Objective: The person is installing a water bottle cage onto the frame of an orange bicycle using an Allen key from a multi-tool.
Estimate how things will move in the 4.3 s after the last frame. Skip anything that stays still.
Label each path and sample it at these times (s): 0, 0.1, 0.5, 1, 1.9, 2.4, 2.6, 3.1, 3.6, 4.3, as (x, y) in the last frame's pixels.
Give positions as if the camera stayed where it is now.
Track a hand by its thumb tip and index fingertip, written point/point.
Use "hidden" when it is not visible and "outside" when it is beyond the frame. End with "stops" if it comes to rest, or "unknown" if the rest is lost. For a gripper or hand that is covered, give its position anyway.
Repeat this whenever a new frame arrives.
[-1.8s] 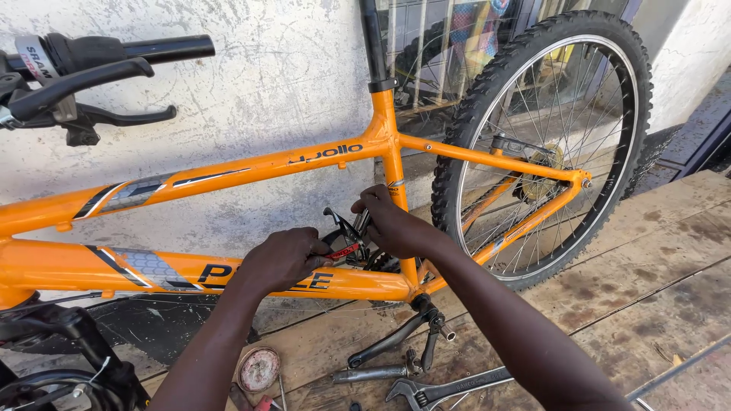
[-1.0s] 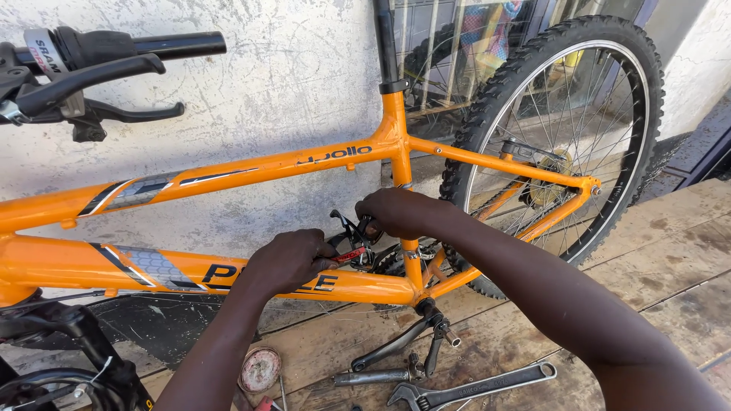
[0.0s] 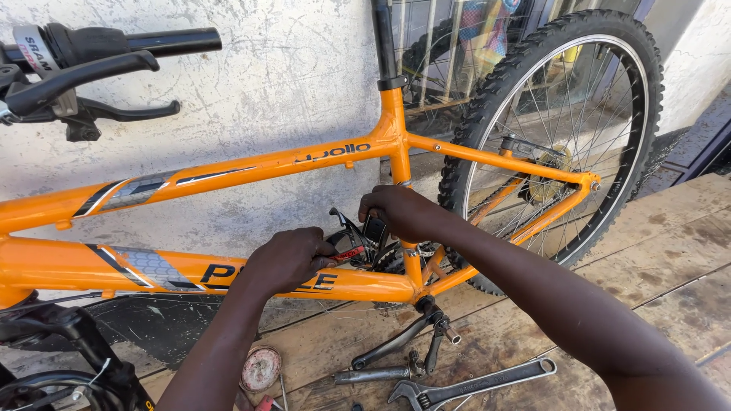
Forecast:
black and red water bottle cage: (347, 240) (348, 240) (348, 242) (347, 243) (344, 225) (344, 226) (349, 234) (345, 241) stops
black folding Allen key multi-tool: (375, 227) (375, 227) (380, 231) (375, 227) (391, 206) (389, 205) (378, 220) (378, 224) (375, 228) (375, 235)
left hand: (334, 260)/(338, 255) (334, 260)/(338, 255) (334, 260)/(338, 255) (336, 261)/(339, 256) (332, 246)/(337, 243) (332, 246)/(337, 242) (336, 252)/(340, 247) (325, 262)/(332, 259) (319, 265)/(330, 261) (337, 272)/(332, 259)
right hand: (371, 208)/(365, 218) (371, 210)/(365, 219) (383, 233)/(362, 221) (374, 227)/(359, 222) (403, 189)/(386, 179) (399, 191)/(379, 178) (384, 206)/(367, 195) (379, 218)/(366, 210) (374, 223)/(365, 214) (375, 225)/(369, 225)

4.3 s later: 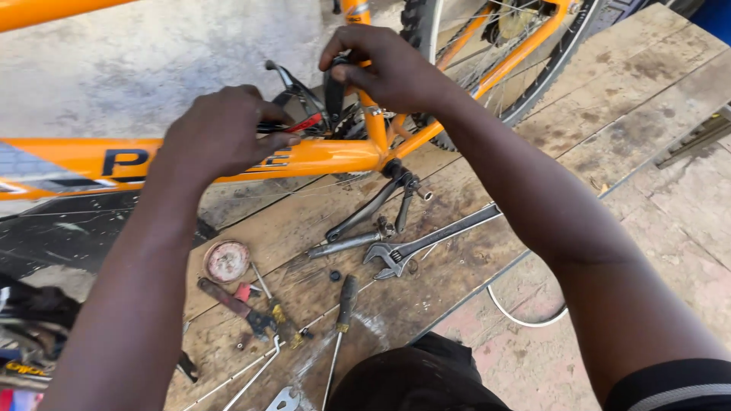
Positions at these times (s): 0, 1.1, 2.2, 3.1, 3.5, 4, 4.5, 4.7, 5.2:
black folding Allen key multi-tool: (336, 82) (320, 78) (327, 67) (327, 78) (325, 77) (324, 70) (322, 74) (325, 77) (322, 83)
left hand: (294, 140)/(284, 126) (280, 141)/(284, 133) (273, 137)/(279, 133) (275, 135)/(279, 137) (276, 133)/(281, 137) (269, 134)/(281, 137) (279, 135)/(282, 135) stops
right hand: (333, 67)/(326, 68) (304, 66)/(307, 67) (306, 70)/(305, 49) (310, 63)/(332, 60) (319, 57)/(311, 63) (311, 81)/(303, 62) (313, 76)/(310, 65) (300, 73)/(324, 63) (300, 64)/(317, 68)

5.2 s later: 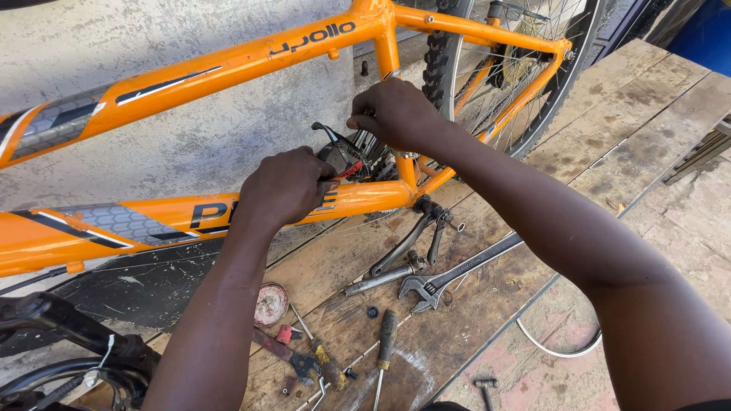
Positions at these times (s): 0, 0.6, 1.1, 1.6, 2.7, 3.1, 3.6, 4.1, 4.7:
right hand: (347, 122)/(360, 124) (352, 129)/(358, 117) (350, 110)/(351, 117) (349, 115)/(351, 120) (362, 140)/(362, 127) (351, 134)/(382, 125) (355, 120)/(352, 125) (347, 134)/(374, 124) (355, 118)/(352, 117)

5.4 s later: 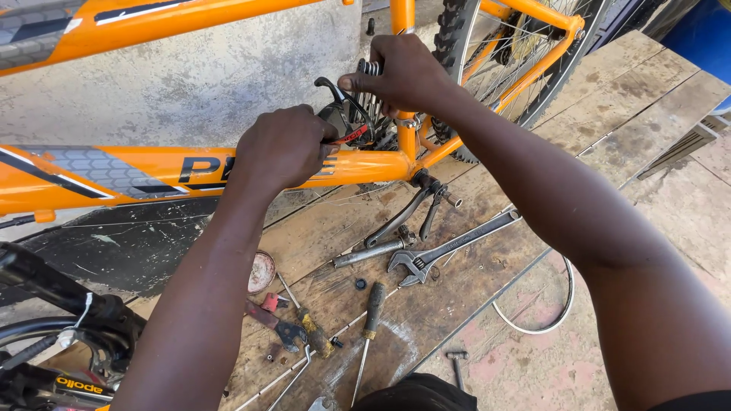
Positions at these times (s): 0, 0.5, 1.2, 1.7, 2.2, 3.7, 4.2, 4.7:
black and red water bottle cage: (345, 118) (343, 117) (347, 117) (349, 108) (319, 109) (317, 113) (308, 117) (282, 115)
black folding Allen key multi-tool: (369, 87) (373, 88) (378, 90) (392, 76) (375, 79) (364, 93) (361, 89) (335, 88)
left hand: (327, 145)/(329, 146) (330, 148)/(323, 146) (330, 145)/(332, 144) (326, 138)/(341, 129) (305, 146)/(291, 135) (306, 148)/(295, 131) (300, 155)/(290, 136) (255, 155)/(261, 131)
right hand: (342, 84)/(384, 73) (359, 68)/(370, 70) (359, 101)/(364, 91) (371, 76)/(385, 75) (355, 79)/(364, 79) (350, 89)/(356, 97) (350, 93)/(339, 89) (323, 80)/(317, 82)

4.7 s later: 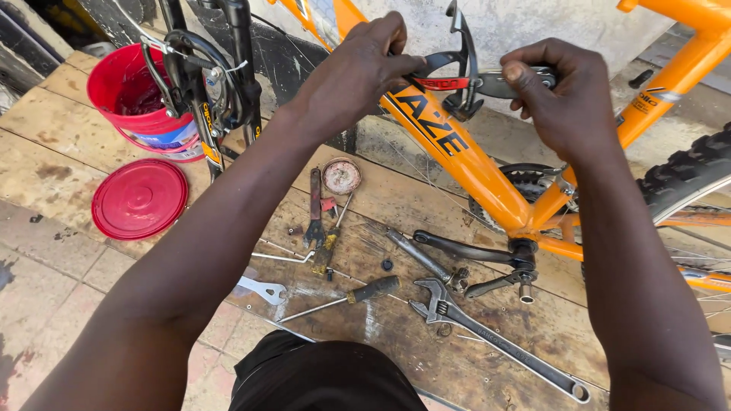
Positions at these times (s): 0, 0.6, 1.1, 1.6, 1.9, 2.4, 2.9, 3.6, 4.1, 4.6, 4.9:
black and red water bottle cage: (449, 69) (446, 55) (442, 64) (456, 69) (468, 74) (460, 103) (460, 105) (481, 97) (524, 107) (504, 94) (502, 106)
black folding Allen key multi-tool: (511, 82) (492, 65) (491, 85) (512, 105) (509, 114) (498, 134) (505, 136) (548, 138) (558, 170) (523, 175) (526, 178)
left hand: (400, 80)/(420, 64) (399, 66)/(406, 56) (401, 70)/(420, 57) (408, 76)/(408, 23) (457, 74)/(449, 82) (489, 132)/(449, 96) (485, 142)/(449, 111) (501, 144)/(473, 86) (525, 164)/(517, 97) (512, 123)/(507, 113) (484, 86)/(495, 107)
right hand: (506, 63)/(503, 65) (481, 47)/(475, 44) (456, 111)/(467, 51) (476, 109)/(482, 87) (474, 121)/(488, 97) (481, 159)/(497, 103) (494, 153)/(492, 106) (528, 142)/(532, 106) (536, 168)/(536, 145) (483, 171)/(509, 147) (501, 162)/(517, 158)

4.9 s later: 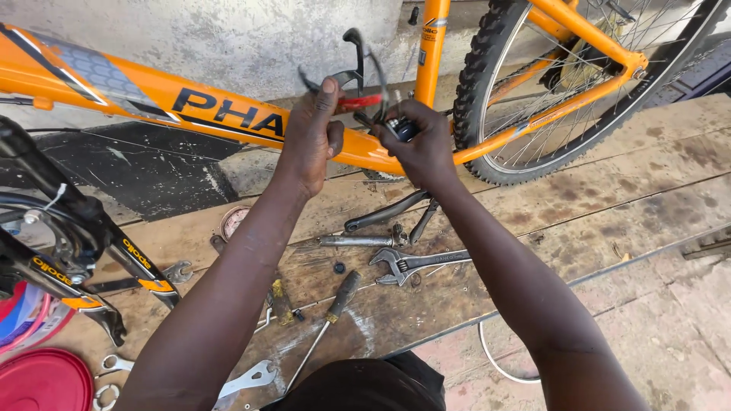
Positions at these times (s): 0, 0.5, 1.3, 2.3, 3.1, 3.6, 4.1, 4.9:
black and red water bottle cage: (352, 87) (349, 96) (353, 102) (357, 105) (357, 106) (357, 101) stops
black folding Allen key multi-tool: (400, 128) (394, 131) (400, 129) hidden hidden hidden (382, 94) (396, 100)
left hand: (330, 79)/(345, 90) (340, 139)/(348, 107) (319, 114)/(333, 110) (317, 112)/(330, 109) (314, 109)/(329, 108) (320, 116)/(331, 98) (320, 119)/(330, 107) (317, 116)/(337, 105)
right hand: (375, 128)/(385, 118) (373, 131)/(378, 127) (374, 137)/(382, 133) (411, 113)/(387, 116) (403, 111)/(397, 115) (405, 104)/(400, 107) (405, 99)/(393, 100) (396, 108)/(375, 105)

